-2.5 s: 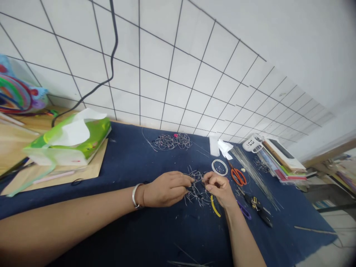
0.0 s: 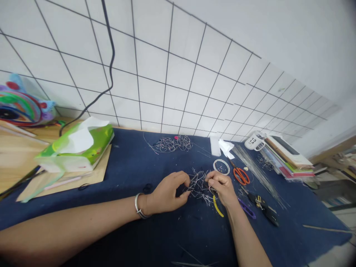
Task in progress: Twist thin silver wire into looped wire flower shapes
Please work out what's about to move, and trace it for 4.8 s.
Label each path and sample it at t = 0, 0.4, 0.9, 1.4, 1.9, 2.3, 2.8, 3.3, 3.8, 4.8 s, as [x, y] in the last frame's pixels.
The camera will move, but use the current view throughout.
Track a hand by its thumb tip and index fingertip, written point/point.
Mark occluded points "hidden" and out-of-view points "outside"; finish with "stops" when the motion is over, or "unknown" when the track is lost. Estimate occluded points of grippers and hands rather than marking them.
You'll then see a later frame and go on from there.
looped silver wire flower piece: [200, 187] [201, 185] [201, 186] [200, 187] [198, 186] [197, 187] [196, 187] [198, 186] [196, 177] [196, 177]
left hand: [186, 191]/[189, 187] [185, 194]/[189, 194] [186, 196]/[190, 199] [187, 192]/[189, 192] [187, 181]/[186, 183] [186, 176]/[185, 178] [186, 173]/[185, 176] [187, 173]/[185, 176] [184, 169]/[183, 172] [185, 169]/[183, 172]
right hand: [210, 181]/[213, 189] [212, 184]/[217, 191] [212, 186]/[218, 193] [213, 182]/[214, 189] [214, 183]/[212, 184] [211, 180]/[209, 181] [211, 178]/[208, 178] [213, 175]/[210, 170] [207, 182]/[208, 181] [209, 177]/[209, 176]

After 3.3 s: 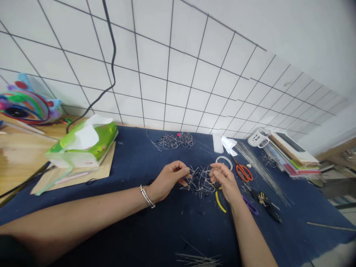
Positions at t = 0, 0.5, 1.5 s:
looped silver wire flower piece: [200, 182] [198, 174] [199, 173]
right hand: [216, 172]/[213, 166] [209, 178]/[210, 177] [211, 174]/[211, 172]

